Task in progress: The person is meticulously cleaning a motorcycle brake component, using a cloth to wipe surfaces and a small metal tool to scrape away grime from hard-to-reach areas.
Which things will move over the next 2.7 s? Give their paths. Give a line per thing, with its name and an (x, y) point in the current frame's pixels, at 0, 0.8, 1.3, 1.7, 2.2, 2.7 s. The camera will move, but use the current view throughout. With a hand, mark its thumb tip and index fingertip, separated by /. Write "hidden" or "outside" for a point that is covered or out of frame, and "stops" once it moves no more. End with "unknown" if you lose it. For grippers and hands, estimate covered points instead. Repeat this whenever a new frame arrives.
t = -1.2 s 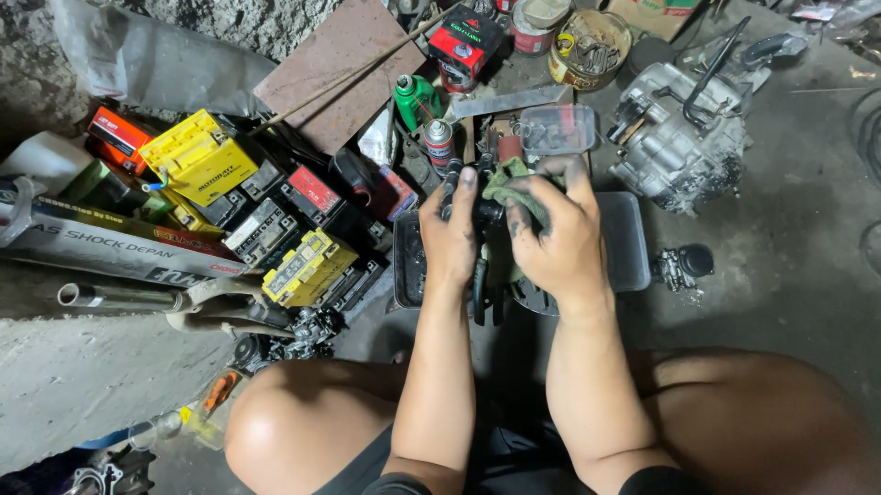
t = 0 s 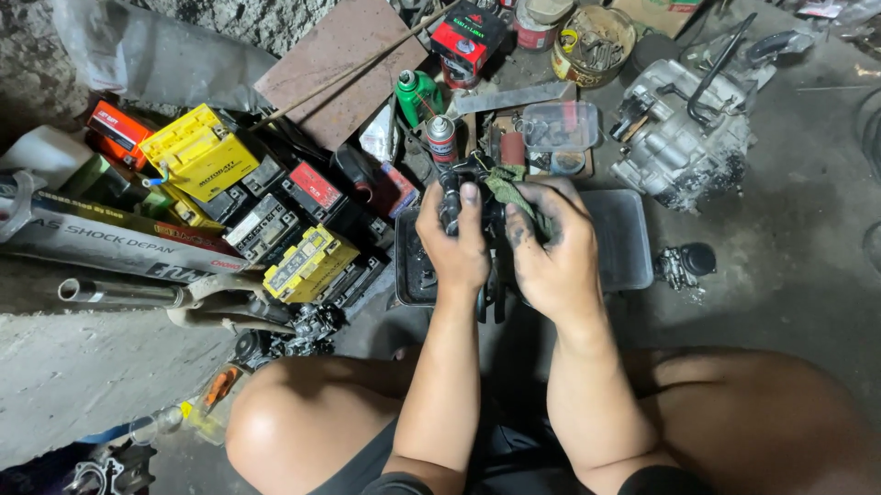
black metal motorcycle part: (479, 214) (491, 220) (493, 222) (492, 218) (491, 222) (489, 236)
green cloth: (513, 194) (513, 178) (525, 188) (525, 183) (538, 200) (536, 218)
left hand: (472, 187)/(469, 183) (476, 176)/(488, 183) (464, 186)/(490, 205) (454, 179)/(501, 198) (440, 169)/(492, 165) (445, 179)/(513, 193)
right hand: (513, 206)/(511, 191) (525, 205)/(508, 195) (536, 206)/(518, 190) (530, 197)/(523, 184) (544, 194)/(538, 185) (563, 198)/(530, 190)

